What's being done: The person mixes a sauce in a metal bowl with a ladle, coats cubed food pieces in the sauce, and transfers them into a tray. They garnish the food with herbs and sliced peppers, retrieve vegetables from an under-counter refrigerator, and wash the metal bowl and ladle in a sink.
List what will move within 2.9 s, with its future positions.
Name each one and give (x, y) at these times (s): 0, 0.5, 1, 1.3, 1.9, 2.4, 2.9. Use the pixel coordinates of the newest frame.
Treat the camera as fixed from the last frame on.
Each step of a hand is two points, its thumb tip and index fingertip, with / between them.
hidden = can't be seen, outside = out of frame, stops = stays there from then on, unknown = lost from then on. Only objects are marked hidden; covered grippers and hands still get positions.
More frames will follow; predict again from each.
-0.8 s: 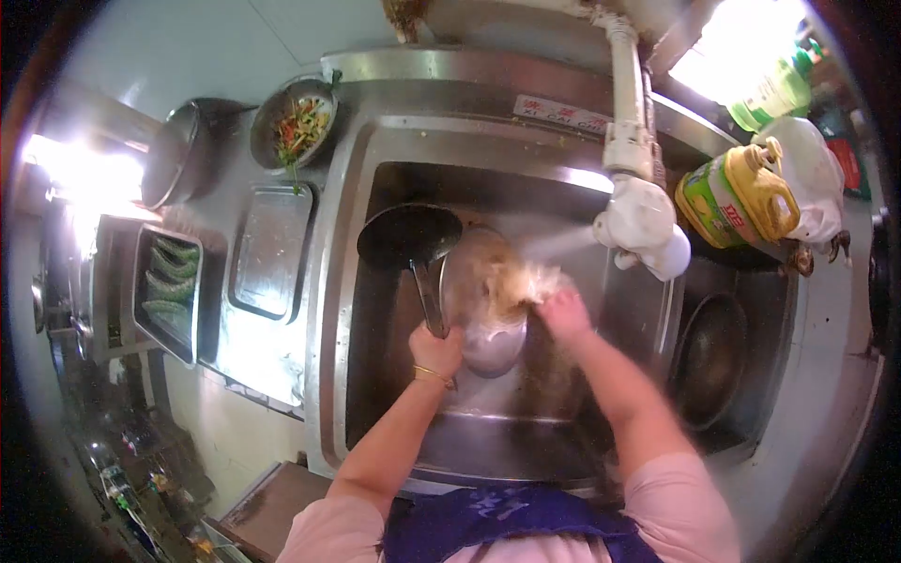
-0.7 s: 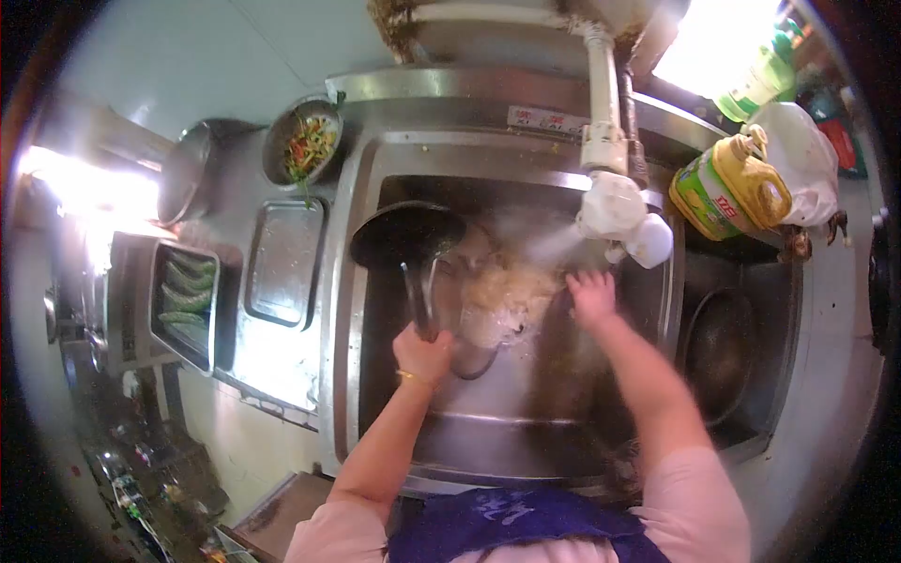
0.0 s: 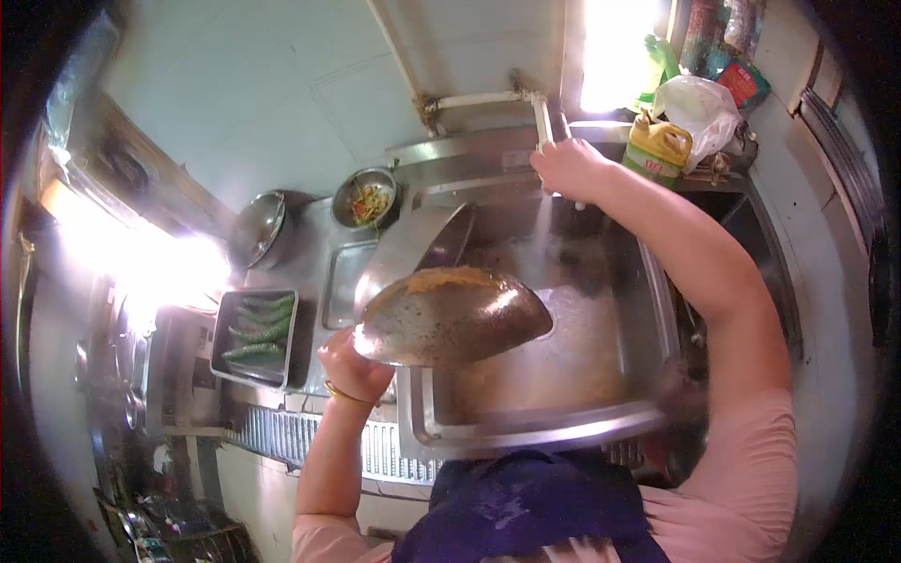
large stainless steel bowl: (450, 303) (451, 385) (378, 385) (330, 450) (292, 500) (233, 507) (201, 471)
black ladle with metal handle: (448, 242) (436, 319) (229, 431) (248, 512) outside (213, 561) (176, 520)
left hand: (392, 340)/(380, 334) (384, 398)/(371, 397) (343, 444)/(334, 432) (322, 511)/(326, 508) (294, 554)/(295, 544) (247, 540)/(246, 537) (206, 531)/(212, 534)
right hand: (551, 178)/(548, 167) (534, 174)/(548, 169) (552, 332)/(552, 321) (527, 327)/(529, 323) (452, 249)/(455, 250) (251, 457)/(262, 450) (210, 464)/(216, 463)

